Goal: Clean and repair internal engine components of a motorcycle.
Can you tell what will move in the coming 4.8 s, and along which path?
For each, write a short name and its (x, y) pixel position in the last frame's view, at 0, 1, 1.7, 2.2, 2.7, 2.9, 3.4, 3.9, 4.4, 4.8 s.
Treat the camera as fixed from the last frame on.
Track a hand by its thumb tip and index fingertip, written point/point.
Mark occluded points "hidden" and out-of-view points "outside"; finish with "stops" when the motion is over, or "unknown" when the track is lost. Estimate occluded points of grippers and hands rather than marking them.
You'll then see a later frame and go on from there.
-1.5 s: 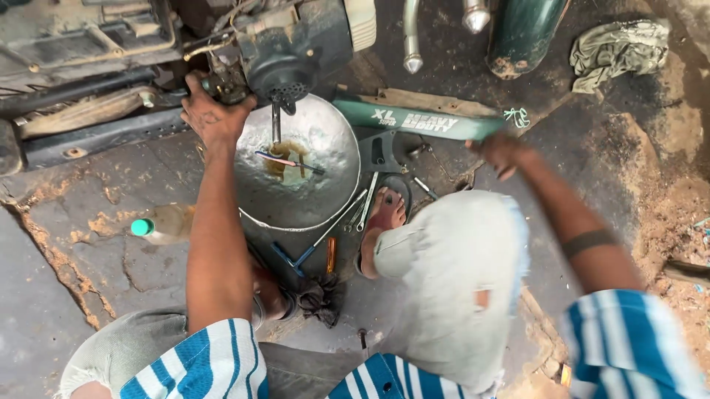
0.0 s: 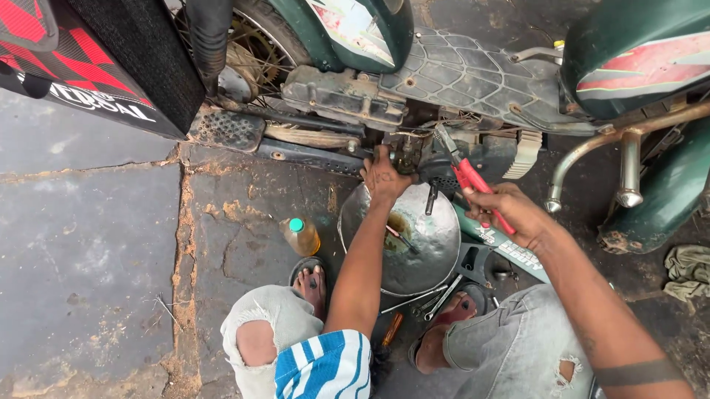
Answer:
red-handled pliers: (470, 176) (422, 174) (415, 177) (423, 177) (424, 174) (421, 176) (396, 177) (394, 175) (395, 180) (403, 186)
grimy metal carburetor: (406, 156) (397, 156) (399, 159) (399, 161) (396, 159) (399, 160) (396, 157) (396, 157) (393, 158) (394, 165)
left hand: (418, 180)/(390, 153) (404, 175)/(391, 155) (407, 173)/(392, 156) (410, 182)/(390, 153) (416, 184)/(389, 156) (409, 179)/(389, 157) (396, 169)/(389, 162) (398, 207)/(399, 180) (407, 185)/(385, 164) (395, 177)/(385, 163)
right hand: (468, 192)/(471, 206) (403, 197)/(430, 190) (390, 216)/(411, 212) (417, 200)/(419, 207) (410, 197)/(410, 203) (399, 207)/(410, 212) (348, 187)/(376, 168) (348, 184)/(381, 156) (358, 195)/(384, 194) (374, 191)/(405, 196)

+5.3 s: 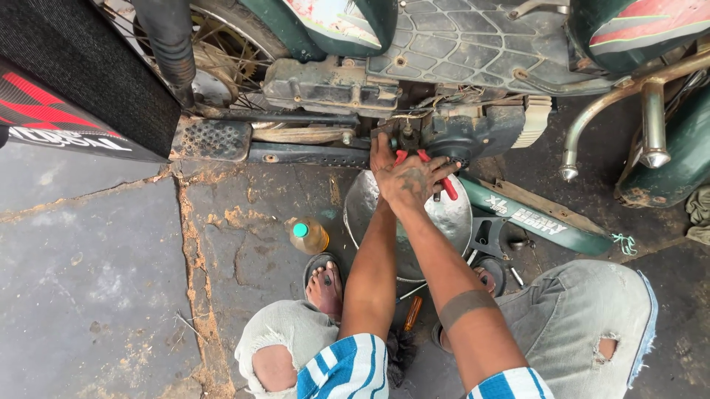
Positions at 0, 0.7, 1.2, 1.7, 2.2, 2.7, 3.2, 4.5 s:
red-handled pliers: (412, 156) (417, 159) (422, 161) (456, 166) (445, 171) (464, 154) (468, 169) (396, 142)
left hand: (408, 149)/(391, 142) (411, 148)/(392, 143) (400, 143)/(384, 134) (423, 151)/(388, 126) (411, 159)/(379, 126) (435, 151)/(412, 176) (440, 175)/(408, 178) (400, 191)/(356, 144)
right hand: (388, 174)/(415, 168) (396, 171)/(417, 171) (411, 179)/(420, 179) (446, 169)/(443, 171) (449, 183)/(449, 185) (455, 176)/(443, 188) (461, 186)/(443, 203) (387, 148)/(380, 144)

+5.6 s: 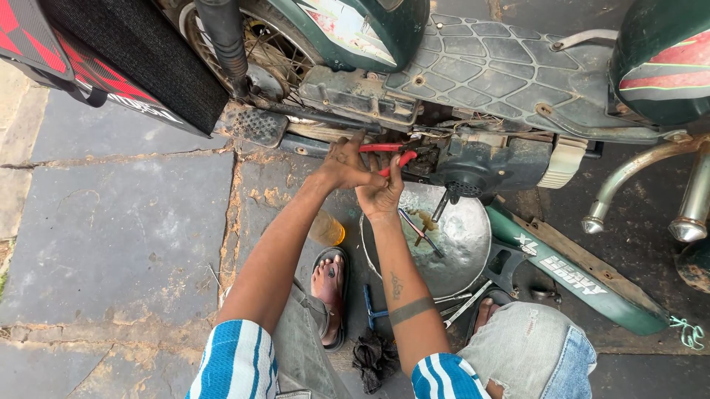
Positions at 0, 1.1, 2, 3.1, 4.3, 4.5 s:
red-handled pliers: (397, 153) (396, 157) (389, 148) (400, 150) (405, 174) (411, 185)
left hand: (381, 183)/(358, 129) (333, 194)/(323, 176) (381, 157)/(381, 137) (379, 162)/(391, 145) (434, 173)/(406, 138) (428, 171)/(408, 137)
right hand: (398, 157)/(382, 144) (388, 161)/(374, 145) (414, 160)/(381, 147) (418, 160)/(381, 147) (430, 206)/(425, 205) (430, 215)/(423, 209)

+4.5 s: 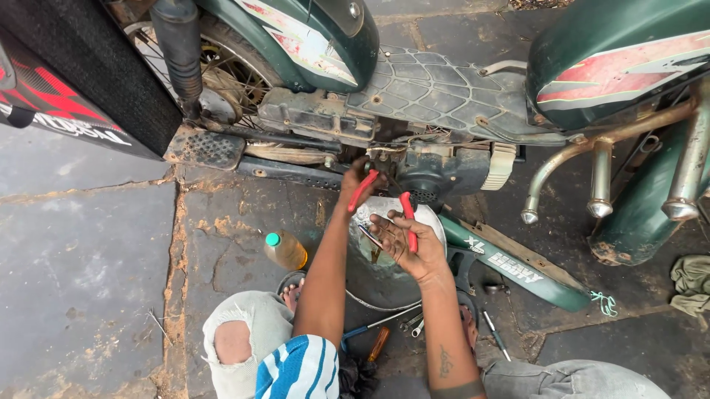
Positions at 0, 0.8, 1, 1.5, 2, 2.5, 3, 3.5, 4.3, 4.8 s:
red-handled pliers: (388, 190) (389, 188) (388, 191) (383, 229) (374, 331) (370, 348) stops
left hand: (389, 185)/(367, 157) (377, 176)/(372, 183) (378, 179)/(370, 180) (372, 210)/(364, 205) (385, 238)/(372, 225) (392, 230)/(387, 193) (386, 192)/(373, 169) (371, 163)/(360, 166) (389, 168)/(369, 155) (383, 169)/(371, 161)
right hand: (401, 220)/(394, 215) (394, 198)/(393, 203) (396, 201)/(396, 203) (388, 236)/(385, 235) (383, 335)/(380, 333) (380, 342)/(376, 342) (398, 290)/(403, 285) (397, 237)/(391, 218) (411, 209)/(415, 185) (394, 182)/(394, 166)

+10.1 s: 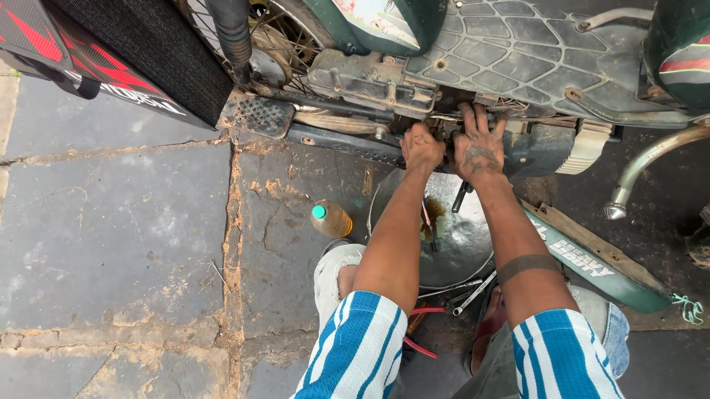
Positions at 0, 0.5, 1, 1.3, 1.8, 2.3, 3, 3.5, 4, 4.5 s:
left hand: (442, 143)/(429, 127) (460, 159)/(451, 153) (457, 135)/(443, 132) (452, 138)/(442, 127) (448, 133)/(436, 126) (448, 132)/(435, 129) (450, 134)/(420, 126) (448, 124)/(418, 123) (447, 134)/(425, 126) (451, 136)/(427, 130)
right hand: (461, 150)/(460, 152) (465, 151)/(466, 150) (472, 152)/(474, 150) (469, 151)/(471, 151) (465, 150)/(465, 148) (463, 154)/(466, 150) (466, 151)/(464, 148) (461, 157)/(463, 145) (448, 168)/(463, 155) (444, 169)/(452, 148)

